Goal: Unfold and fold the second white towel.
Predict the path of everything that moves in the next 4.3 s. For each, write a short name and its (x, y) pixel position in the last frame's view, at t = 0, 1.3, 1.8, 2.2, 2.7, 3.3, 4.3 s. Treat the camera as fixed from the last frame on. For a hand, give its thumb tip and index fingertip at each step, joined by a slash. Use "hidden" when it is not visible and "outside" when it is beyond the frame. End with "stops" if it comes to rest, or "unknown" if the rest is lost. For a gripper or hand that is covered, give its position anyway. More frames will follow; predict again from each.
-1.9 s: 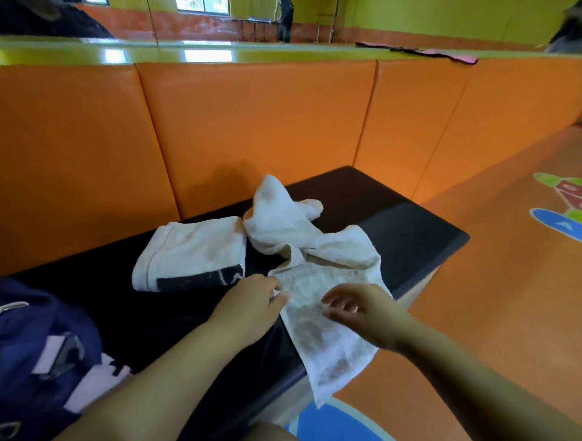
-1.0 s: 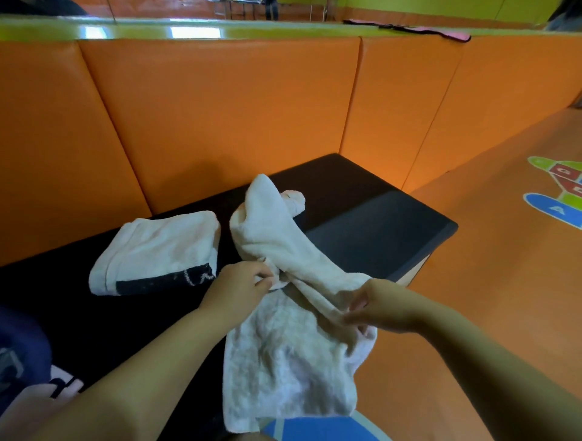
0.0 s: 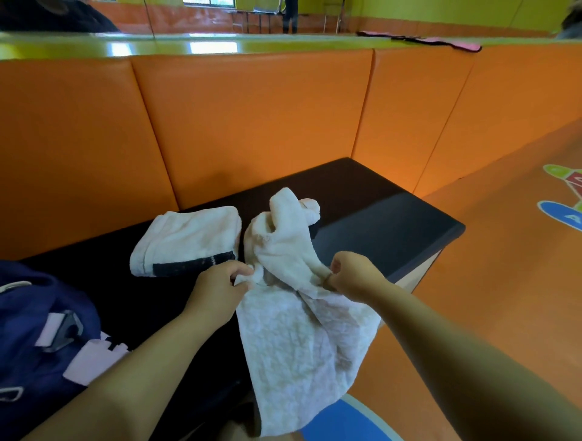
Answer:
plain white towel: (296, 309) (292, 283) (287, 271) (270, 298) (256, 241) (261, 272) (271, 289)
left hand: (250, 280)/(253, 268) (80, 65)/(68, 18) outside outside (139, 155)/(140, 159) (183, 274)/(175, 275) (230, 337)/(238, 334)
right hand: (335, 278)/(337, 277) (534, 95)/(549, 42) outside (512, 23)/(526, 23) (346, 137)/(349, 139) (363, 243)/(364, 239) (327, 297)/(318, 280)

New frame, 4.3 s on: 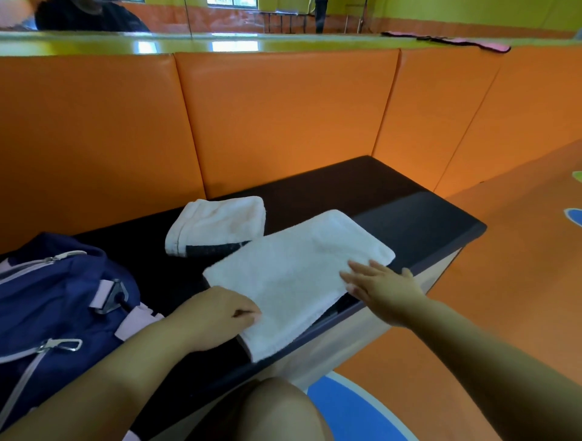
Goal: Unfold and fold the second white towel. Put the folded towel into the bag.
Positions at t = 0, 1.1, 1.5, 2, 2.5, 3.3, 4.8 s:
plain white towel: (296, 273) (314, 263) (313, 271) (320, 277) (314, 253) (310, 264) (262, 308)
left hand: (258, 313)/(264, 312) (288, 331)/(293, 293) (286, 351)/(290, 310) (283, 259)/(287, 249) (280, 248)/(279, 246) (285, 287)/(285, 262) (241, 318)/(252, 278)
right hand: (348, 284)/(339, 268) (351, 347)/(327, 298) (353, 313)/(339, 301) (355, 284)/(350, 268) (340, 236)/(342, 239) (333, 287)/(326, 270) (301, 311)/(305, 278)

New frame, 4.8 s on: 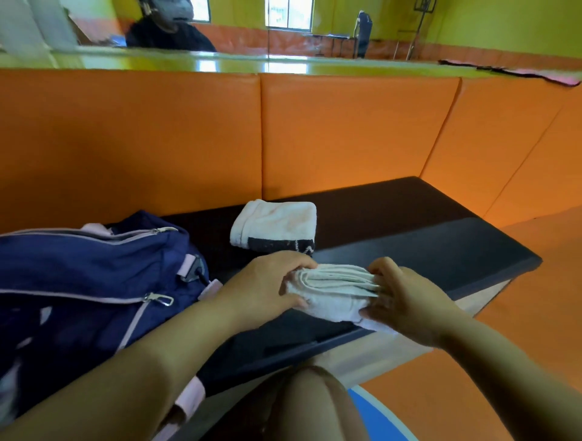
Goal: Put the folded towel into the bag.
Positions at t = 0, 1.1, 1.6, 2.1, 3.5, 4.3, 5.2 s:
plain white towel: (335, 291) outside outside outside outside stops
white towel with black stripe: (276, 226) (276, 226) (276, 226) (276, 226) (276, 226) (281, 223) (306, 288)
navy duffel bag with pink trim: (86, 296) (42, 350) (46, 341) (65, 335) (22, 346) (103, 289) (103, 289)
left hand: (308, 300)/(321, 267) outside outside outside (67, 308)/(89, 299) (261, 254)/(268, 225) (291, 302)/(283, 301)
right hand: (359, 305)/(366, 276) (47, 347)/(32, 294) outside outside (139, 316)/(148, 316) (302, 261)/(298, 229) (328, 328)/(327, 294)

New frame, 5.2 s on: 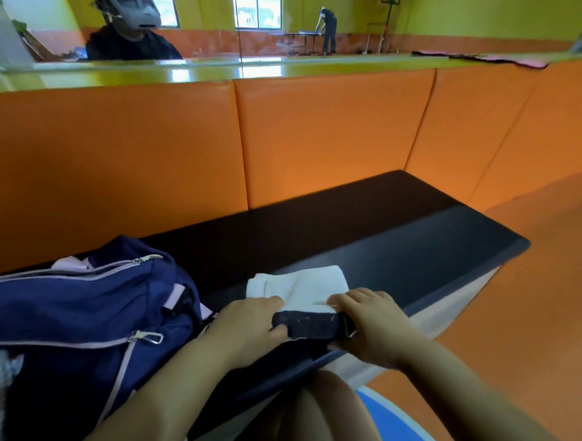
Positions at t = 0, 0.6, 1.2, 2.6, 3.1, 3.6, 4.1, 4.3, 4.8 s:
white towel with black stripe: (300, 303) (302, 299) (302, 311) outside outside outside outside outside outside
navy duffel bag with pink trim: (82, 327) (82, 327) (82, 327) (69, 384) (55, 389) (61, 389) (51, 392) (42, 391) (62, 385)
left hand: (287, 320)/(278, 319) (293, 287)/(268, 263) (296, 329)/(284, 303) outside outside outside outside outside outside
right hand: (327, 342)/(323, 306) (315, 287)/(330, 284) (321, 320)/(327, 299) (91, 408)/(56, 341) outside outside outside (49, 360)/outside outside

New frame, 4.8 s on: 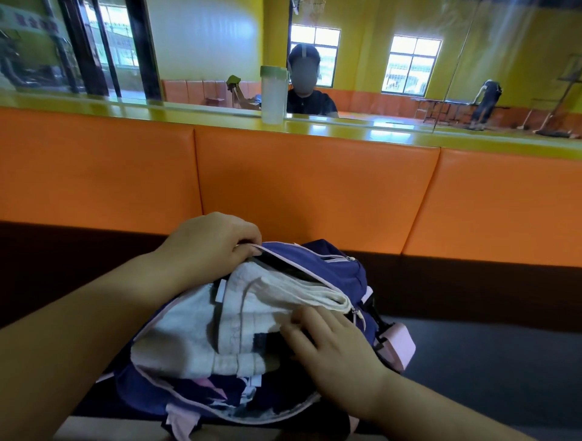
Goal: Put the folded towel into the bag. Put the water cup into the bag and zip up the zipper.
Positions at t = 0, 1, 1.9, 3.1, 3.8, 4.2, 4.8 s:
white towel with black stripe: (271, 309) (279, 317) (271, 331) stops
navy duffel bag with pink trim: (250, 335) (250, 337) (246, 337) hidden hidden hidden (255, 298)
translucent water cup with green lid: (273, 95) (273, 95) (273, 95) (273, 95) (269, 95) (268, 85) (277, 199)
left hand: (262, 243)/(264, 248) (265, 257)/(270, 259) (209, 335)/(213, 324) (246, 141)/(236, 122) (244, 136)/(236, 120) (239, 149)/(228, 125) (231, 259)/(226, 252)
right hand: (290, 340)/(286, 323) (266, 373)/(250, 312) (308, 352)/(298, 347) (277, 91)/(281, 56) (263, 94)/(267, 66) (263, 97)/(267, 50) (274, 216)/(276, 169)

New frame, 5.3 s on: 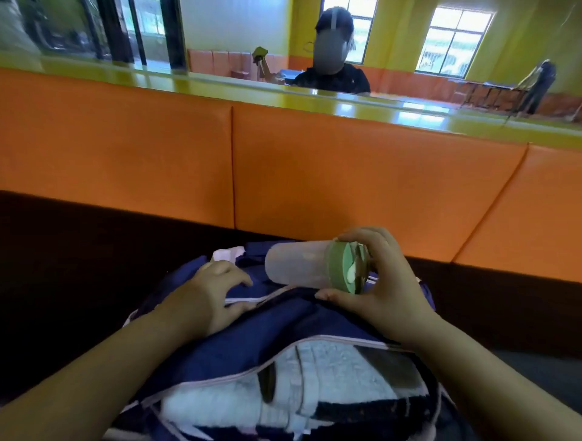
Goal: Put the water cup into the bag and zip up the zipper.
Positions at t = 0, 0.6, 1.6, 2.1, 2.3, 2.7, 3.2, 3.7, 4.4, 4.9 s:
navy duffel bag with pink trim: (286, 346) (281, 338) (278, 315) (280, 316) (279, 317) (294, 331) (292, 347) (298, 348) (322, 367) (315, 365)
translucent water cup with green lid: (316, 266) (275, 267) (235, 263) (232, 268) (229, 270) (240, 266) stops
left hand: (253, 307)/(251, 288) (201, 242)/(200, 249) (200, 223)/(222, 204) (194, 275)/(222, 203) (194, 274)/(221, 212) (240, 255)/(238, 240) (412, 341)/(401, 315) (428, 365)/(423, 342) (474, 375)/(463, 368) (455, 372)/(456, 363)
right hand: (319, 294)/(335, 238) (279, 300)/(276, 241) (244, 286)/(227, 237) (243, 288)/(231, 264) (243, 291)/(232, 276) (295, 281)/(285, 272) (433, 351)/(431, 323) (438, 376)/(430, 373) (493, 381)/(480, 385) (448, 373)/(436, 349)

